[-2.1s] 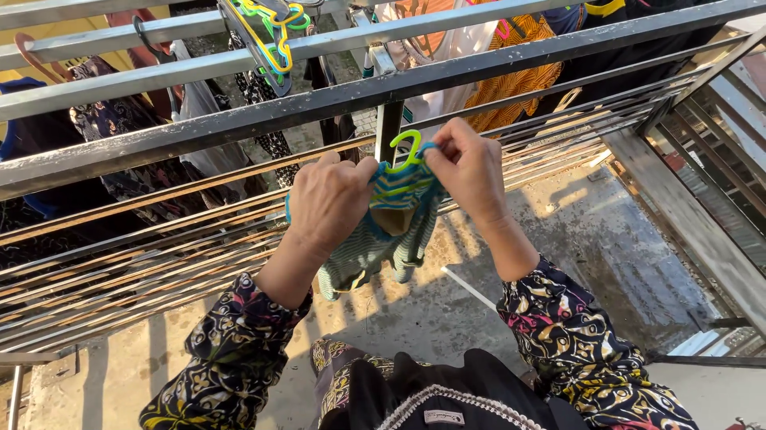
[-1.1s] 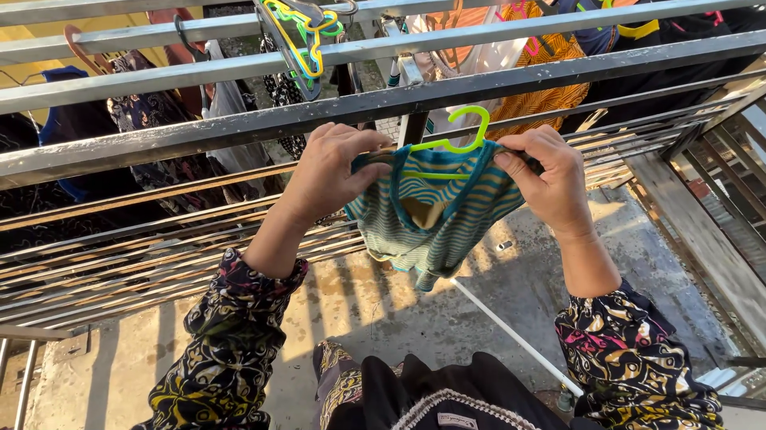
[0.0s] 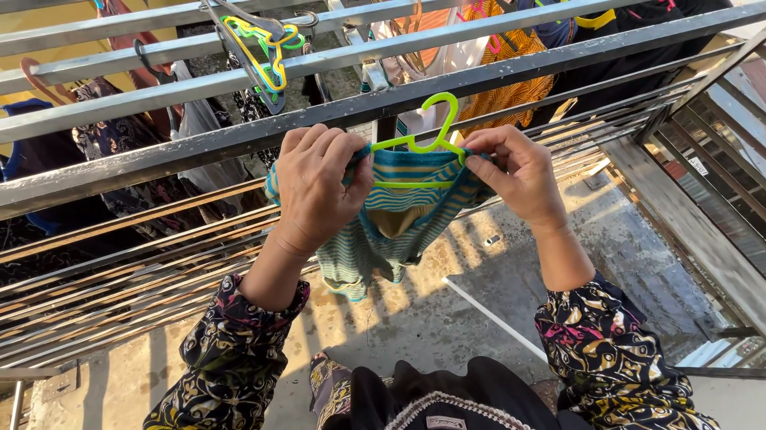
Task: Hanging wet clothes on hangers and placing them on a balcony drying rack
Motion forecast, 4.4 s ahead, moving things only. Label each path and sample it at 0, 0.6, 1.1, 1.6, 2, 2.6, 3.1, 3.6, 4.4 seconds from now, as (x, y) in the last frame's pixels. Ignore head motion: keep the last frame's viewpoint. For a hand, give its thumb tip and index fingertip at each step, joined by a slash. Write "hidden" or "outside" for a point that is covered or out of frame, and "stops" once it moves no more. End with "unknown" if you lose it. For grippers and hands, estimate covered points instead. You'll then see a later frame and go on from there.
teal and beige striped shirt: (389, 221) (386, 234) (409, 243) (415, 239) (411, 214) (418, 209) (417, 214) (419, 215) (450, 205)
lime green plastic hanger: (419, 148) (425, 166) (433, 175) (447, 170) (444, 143) (429, 139) (461, 151) (437, 142) (514, 138)
left hand: (368, 155)/(362, 149) (372, 167)/(368, 162) (354, 169)/(357, 168) (387, 185)/(392, 172) (388, 146)/(384, 136) (373, 147)/(375, 143) (404, 156)/(403, 150) (383, 152)/(383, 139) (353, 177)/(343, 174)
right hand: (463, 154)/(465, 145) (452, 173)/(443, 171) (467, 176)/(464, 175) (480, 169)/(477, 164) (493, 189)/(491, 147) (550, 137)/(541, 128) (506, 166)/(503, 133) (459, 145)/(457, 149) (533, 147)/(533, 136)

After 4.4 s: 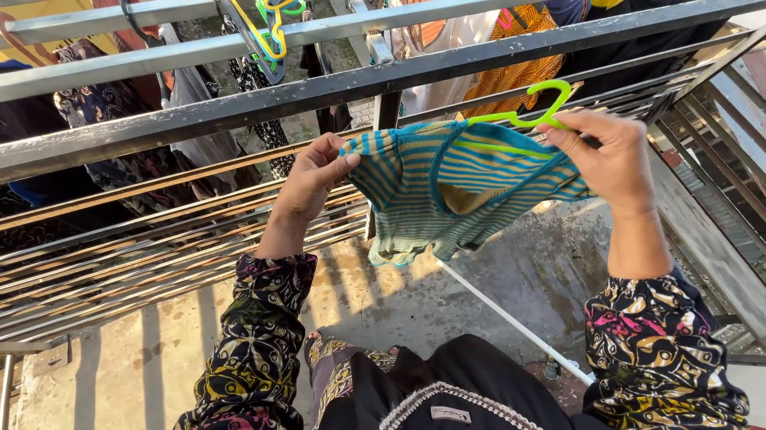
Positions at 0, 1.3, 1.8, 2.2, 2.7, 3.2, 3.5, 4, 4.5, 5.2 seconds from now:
teal and beige striped shirt: (455, 191) (422, 230) (421, 224) (424, 230) (433, 204) (477, 137) (516, 127) (633, 120) (596, 184) (548, 196)
lime green plastic hanger: (524, 123) (432, 182) (431, 181) (450, 168) (481, 140) (577, 50) outside (680, 73) (742, 136) (628, 164)
left hand: (355, 159)/(344, 155) (416, 188)/(405, 188) (415, 184)/(403, 187) (435, 169)/(424, 166) (314, 178)/(308, 184) (396, 253)/(379, 199) (450, 257)/(439, 193) (475, 215)/(472, 207) (468, 183)/(466, 183) (496, 193)/(489, 197)
right hand: (543, 134)/(545, 122) (510, 205)/(512, 189) (488, 200)/(484, 161) (461, 176)/(464, 173) (499, 143)/(504, 147) (600, 48)/(603, 57) outside unknown

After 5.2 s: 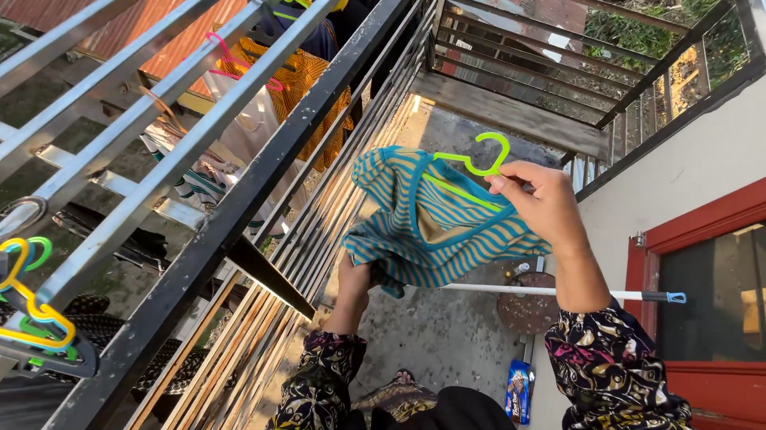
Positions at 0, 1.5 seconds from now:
teal and beige striped shirt: (437, 225) (421, 169)
lime green plastic hanger: (476, 172) (449, 125)
left hand: (394, 245)/(389, 245) (363, 206)/(366, 198)
right hand: (493, 174)/(492, 178) (464, 131)/(460, 129)

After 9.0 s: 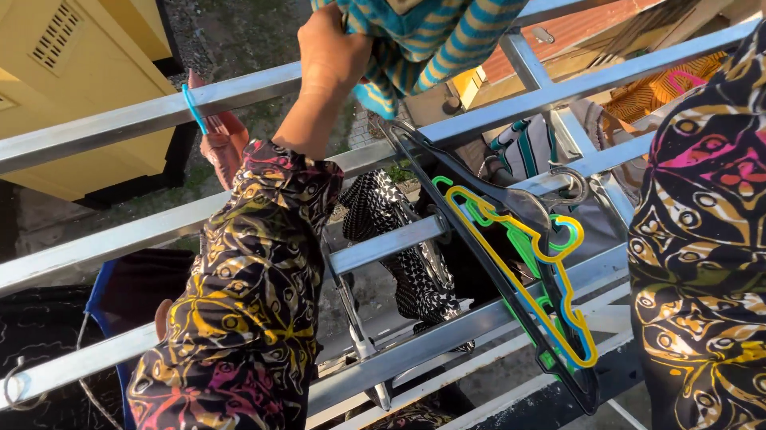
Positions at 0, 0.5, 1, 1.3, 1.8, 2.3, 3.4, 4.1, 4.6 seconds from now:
teal and beige striped shirt: (425, 42) (495, 42) (436, 31) (414, 80) (392, 119) (411, 112) (406, 113) (404, 111) (401, 120)
lime green plastic hanger: hidden hidden outside (449, 29) (415, 83) (418, 78) (412, 61) (410, 88) hidden
left hand: (355, 38)/(346, 39) (425, 90)/(415, 85) (418, 121)/(390, 114) (377, 87)/(347, 106) (345, 62)/(342, 59) (361, 53)/(362, 52) (400, 42)/(403, 38) (409, 38)/(407, 25) (390, 66)/(393, 66)

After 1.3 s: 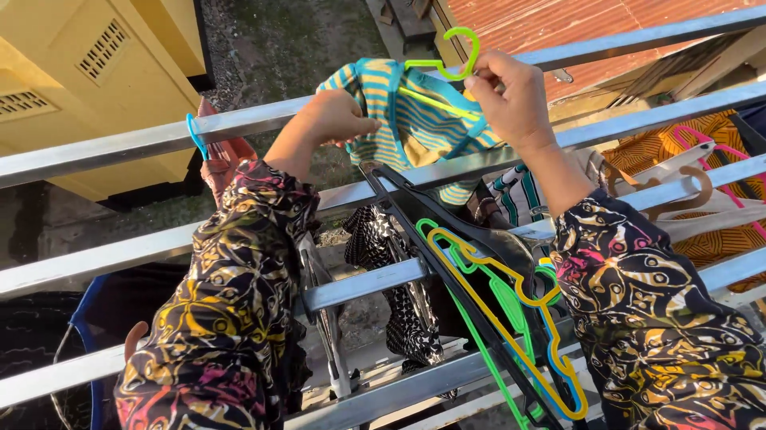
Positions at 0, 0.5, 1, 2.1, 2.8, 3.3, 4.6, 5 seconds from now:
teal and beige striped shirt: (413, 119) (392, 154) (413, 148) (408, 149) (407, 147) (401, 154) stops
lime green plastic hanger: (449, 75) (418, 120) (423, 115) (418, 99) (414, 125) hidden (407, 111) (407, 111)
yellow plastic hanger: (517, 311) (517, 311) (517, 311) (517, 311) (517, 311) (517, 311) (517, 311) (494, 278)
left hand: (379, 123)/(349, 139) (349, 99)/(348, 96) (367, 90)/(368, 89) (406, 82)/(409, 78) (414, 79)/(412, 66) (389, 106)/(391, 107) (367, 299)/(368, 287) (349, 397)/(341, 377)
right hand: (469, 79)/(464, 77) (442, 124)/(439, 122) (440, 125)/(436, 119) (425, 115)/(422, 115) (415, 138)/(426, 139) (427, 126)/(429, 125) (508, 309)/(541, 271) (519, 302)/(539, 272)

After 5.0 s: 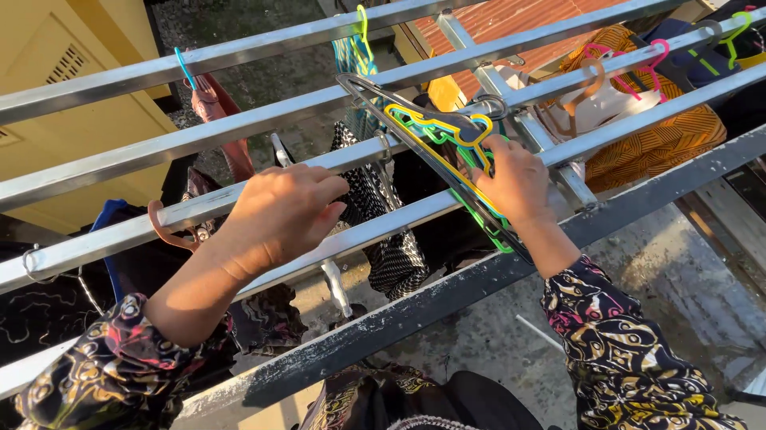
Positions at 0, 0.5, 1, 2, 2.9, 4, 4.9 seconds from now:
yellow plastic hanger: (449, 146) (473, 141) (491, 145) (495, 142) (514, 150) (576, 172) (555, 163)
left hand: (340, 210)/(332, 200) (408, 254)/(408, 239) (453, 229)/(451, 218) (487, 214)/(497, 205) (492, 204)/(481, 214) (484, 280)/(544, 243) (433, 234)/(497, 200)
right hand: (474, 173)/(486, 145) (488, 166)/(502, 143) (515, 167)/(527, 155) (520, 180)/(530, 163) (551, 175)/(556, 168) (599, 199)/(604, 186) (569, 229)/(571, 219)

